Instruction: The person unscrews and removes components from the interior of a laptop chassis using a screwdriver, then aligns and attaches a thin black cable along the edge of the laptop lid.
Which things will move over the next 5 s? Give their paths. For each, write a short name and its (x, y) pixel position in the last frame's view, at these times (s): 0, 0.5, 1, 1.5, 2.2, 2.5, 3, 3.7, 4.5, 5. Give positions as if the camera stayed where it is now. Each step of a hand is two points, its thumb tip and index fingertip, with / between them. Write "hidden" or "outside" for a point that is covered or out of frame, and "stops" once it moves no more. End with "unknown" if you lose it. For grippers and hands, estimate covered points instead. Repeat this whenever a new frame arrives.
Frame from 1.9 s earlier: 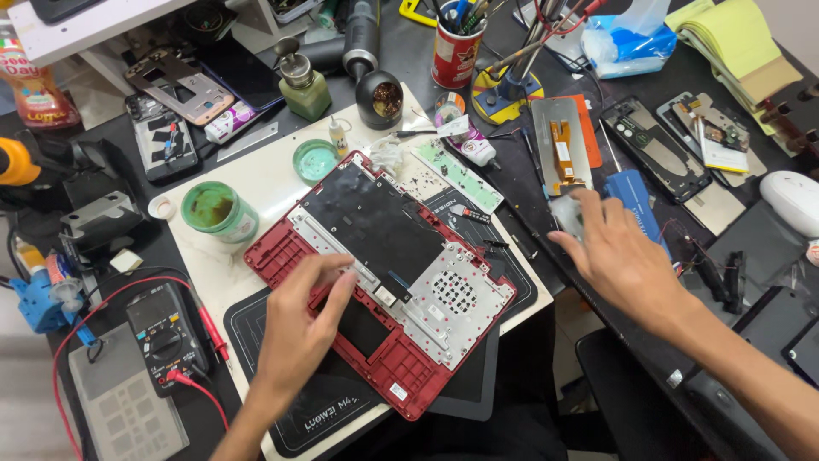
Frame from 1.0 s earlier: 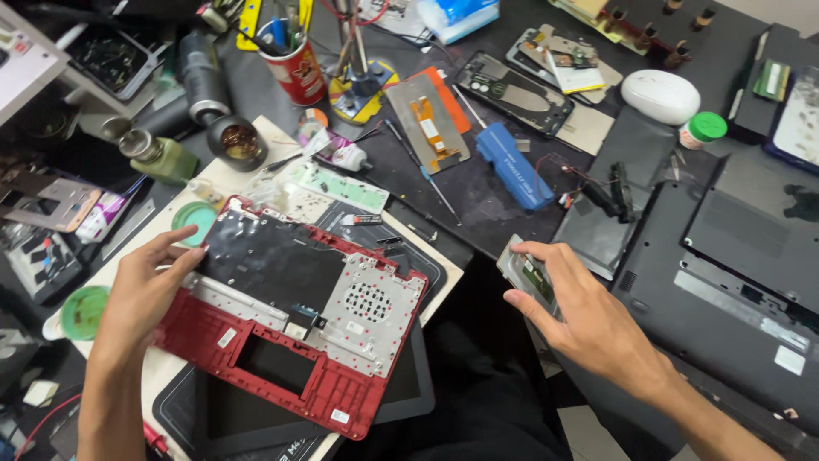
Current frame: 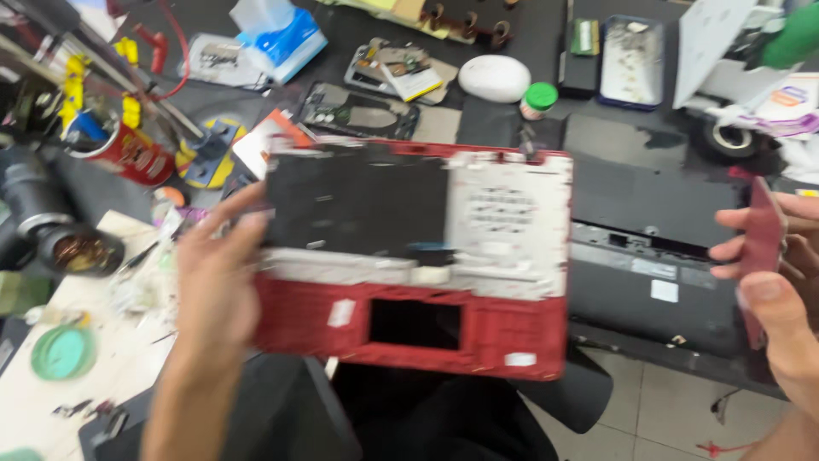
red laptop top case (keyboard frame): (412, 259) (623, 233) (641, 225) (578, 220) hidden hidden hidden hidden hidden hidden
laptop touchpad module: (761, 254) (707, 248) (653, 238) (631, 234) hidden hidden hidden hidden hidden hidden
red Acer laptop lid with screen: (250, 416) (250, 416) (250, 416) (250, 416) (250, 416) outside outside outside hidden hidden
left hand: (257, 223)/(259, 194) (513, 181)/(516, 156) (543, 179)/(537, 159) (528, 208)/(527, 177) outside/(171, 442) outside outside outside outside outside
right hand: (733, 265)/(755, 200) (678, 263)/(698, 212) (635, 268)/(634, 222) (592, 254)/(593, 208) (373, 409)/(351, 374) (359, 424)/(347, 391) (351, 406)/(338, 373) (348, 436)/(325, 389) outside outside

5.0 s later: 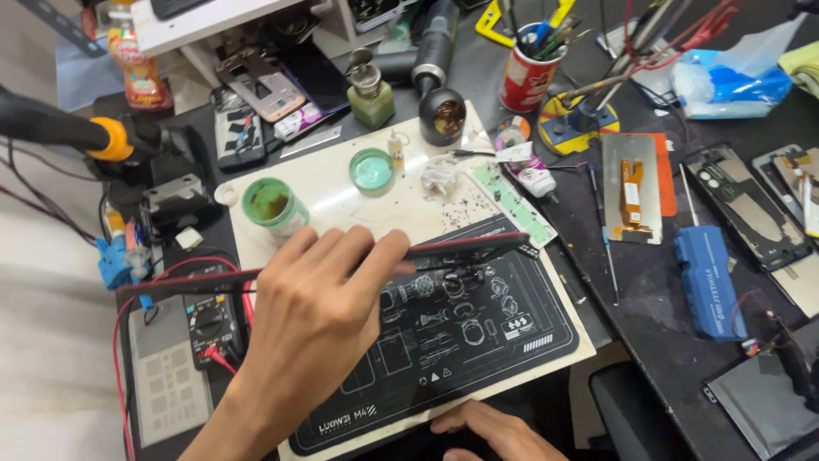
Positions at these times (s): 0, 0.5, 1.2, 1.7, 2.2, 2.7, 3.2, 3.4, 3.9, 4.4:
red Acer laptop lid with screen: (326, 266) (348, 243) (364, 329) (372, 363) (381, 352) (388, 350) (360, 343) (351, 334) (343, 300) (330, 258)
thin black pry tool: hidden hidden hidden hidden hidden (502, 41) (540, 22) (554, 38) (559, 250) (568, 261)
left hand: (381, 276)/(398, 250) (401, 227)/(396, 217) (406, 355)/(419, 332) (427, 400)/(441, 382) (435, 389)/(445, 379) (455, 375)/(457, 373) (420, 372)/(427, 356) (400, 357)/(411, 327) (415, 301)/(415, 264) (406, 227)/(405, 207)
right hand: (449, 456)/(443, 429) (479, 428)/(470, 412) (561, 337)/(552, 319) (536, 255)/(535, 241) (488, 92)/(500, 46) (489, 63)/(502, 42) (549, 1)/outside (565, 23)/outside (591, 237)/(598, 206) (573, 241)/(582, 198)

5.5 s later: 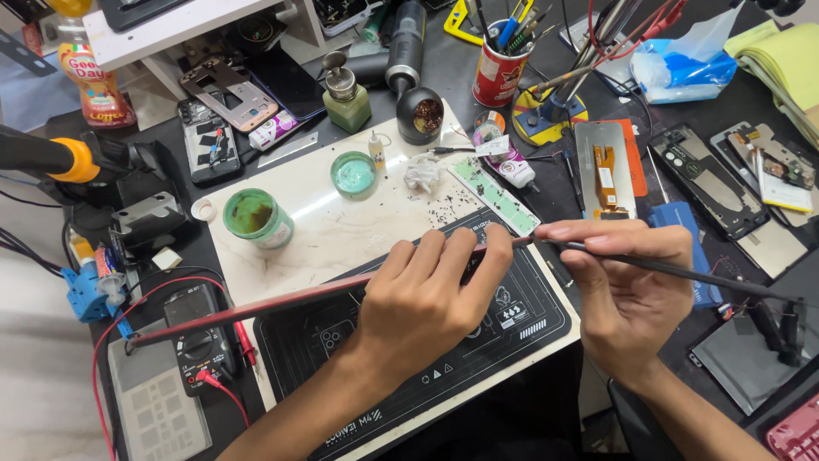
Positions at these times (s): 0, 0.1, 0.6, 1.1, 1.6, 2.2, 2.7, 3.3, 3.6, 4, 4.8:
thin black pry tool: (665, 268) (664, 268) (650, 265) (626, 217) (619, 211) (620, 203) (606, 220) (592, 205) (554, 216) (537, 220) (647, 225)
left hand: (477, 250)/(485, 226) (476, 251)/(484, 227) (479, 248)/(484, 228) (482, 251)/(489, 228) (485, 251)/(488, 230) (484, 254)/(484, 233) (479, 243)/(512, 223) (485, 243)/(521, 224) stops
right hand: (569, 250)/(601, 242) (566, 251)/(599, 239) (562, 251)/(593, 237) (558, 236)/(581, 223) (555, 235)/(570, 219) (548, 239)/(554, 225) (530, 232)/(544, 222) (525, 227)/(537, 218) (503, 235)/(501, 227) (506, 237)/(495, 226) (562, 234)/(570, 224)

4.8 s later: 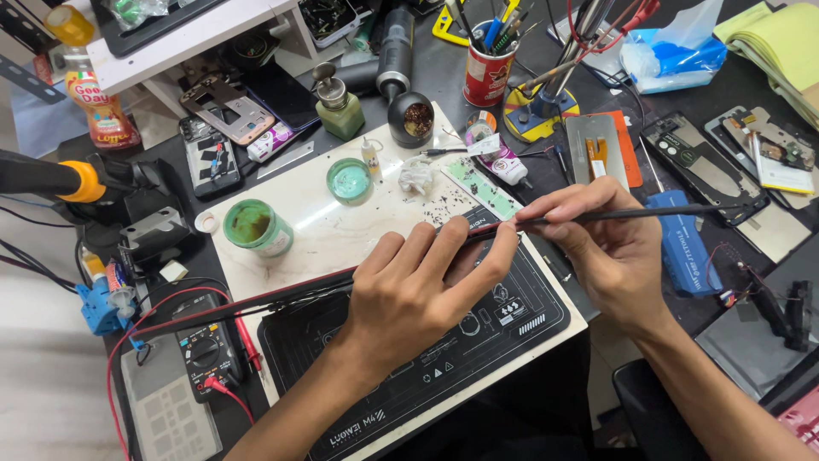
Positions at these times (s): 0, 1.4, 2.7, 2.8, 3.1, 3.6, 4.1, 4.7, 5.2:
red Acer laptop lid with screen: (326, 283) (324, 286) (327, 290) (331, 289) (327, 285) (320, 286) (316, 292) (300, 299) (292, 298)
thin black pry tool: (633, 214) (563, 204) (524, 221) (536, 216) (636, 199) (626, 264) (585, 309) (552, 270) (500, 255)
left hand: (480, 248)/(508, 225) (481, 245)/(513, 230) (480, 256)/(513, 231) (479, 258)/(512, 234) (455, 262)/(462, 231) (383, 277)/(393, 247) (369, 289)/(377, 272) (372, 287)/(375, 276) (368, 285)/(336, 274)
right hand: (551, 228)/(558, 217) (516, 227)/(520, 224) (494, 248)/(487, 240) (499, 245)/(490, 237) (545, 216)/(543, 200) (522, 248)/(522, 234) (473, 268)/(468, 253) (441, 266)/(432, 248) (416, 268)/(398, 247)

